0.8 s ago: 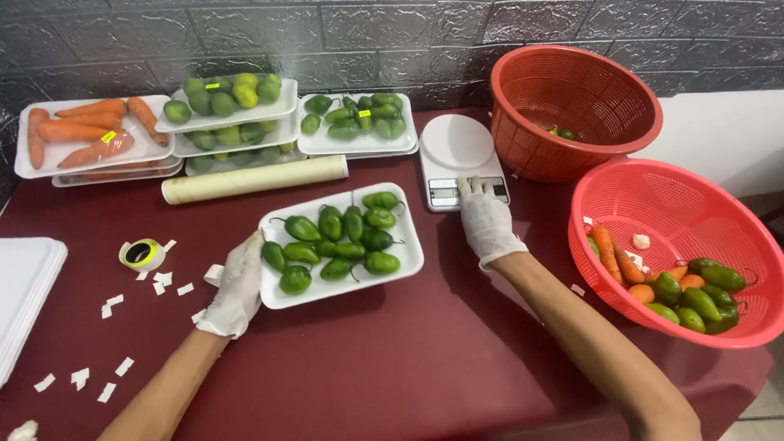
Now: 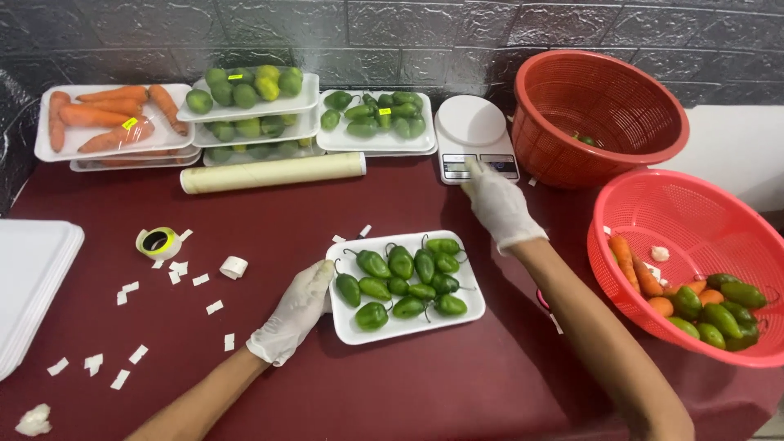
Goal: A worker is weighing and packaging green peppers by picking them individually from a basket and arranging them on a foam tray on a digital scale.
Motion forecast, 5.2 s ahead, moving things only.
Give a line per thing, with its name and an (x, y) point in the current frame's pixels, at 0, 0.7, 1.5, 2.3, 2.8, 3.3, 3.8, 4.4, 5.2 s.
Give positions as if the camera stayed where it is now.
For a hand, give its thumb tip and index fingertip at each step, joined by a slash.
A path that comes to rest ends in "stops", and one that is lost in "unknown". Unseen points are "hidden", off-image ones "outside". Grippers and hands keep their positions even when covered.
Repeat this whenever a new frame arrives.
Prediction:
left hand: (329, 263)/(348, 269) (332, 268)/(338, 254) (351, 276)/(362, 258) (382, 316)/(371, 246) (377, 322)/(381, 251) (389, 328)/(394, 251) stops
right hand: (468, 185)/(467, 159) (430, 252)/(412, 223) (418, 268)/(406, 234) (409, 311)/(399, 237) (409, 314)/(393, 238) (414, 321)/(404, 229) (419, 289)/(419, 220) (417, 265)/(408, 258) (415, 271)/(403, 246)

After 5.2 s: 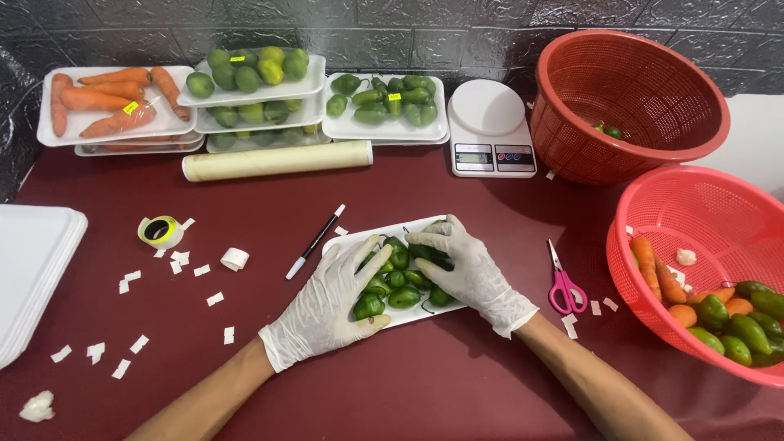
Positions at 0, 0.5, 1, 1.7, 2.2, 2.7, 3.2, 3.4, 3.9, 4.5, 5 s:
left hand: (385, 323)/(392, 244) (385, 324)/(390, 245) (383, 323)/(390, 246) (386, 324)/(388, 243) (387, 322)/(382, 242) (388, 324)/(387, 239) (389, 330)/(387, 242) (384, 312)/(377, 235) (377, 293)/(370, 233) (379, 297)/(371, 236) (381, 297)/(376, 237)
right hand: (418, 265)/(407, 240) (421, 254)/(410, 234) (414, 253)/(410, 241) (420, 264)/(407, 236) (409, 307)/(393, 233) (399, 307)/(384, 239) (417, 291)/(406, 215) (469, 219)/(444, 187) (455, 227)/(428, 211) (429, 255)/(419, 216) (421, 264)/(415, 218)

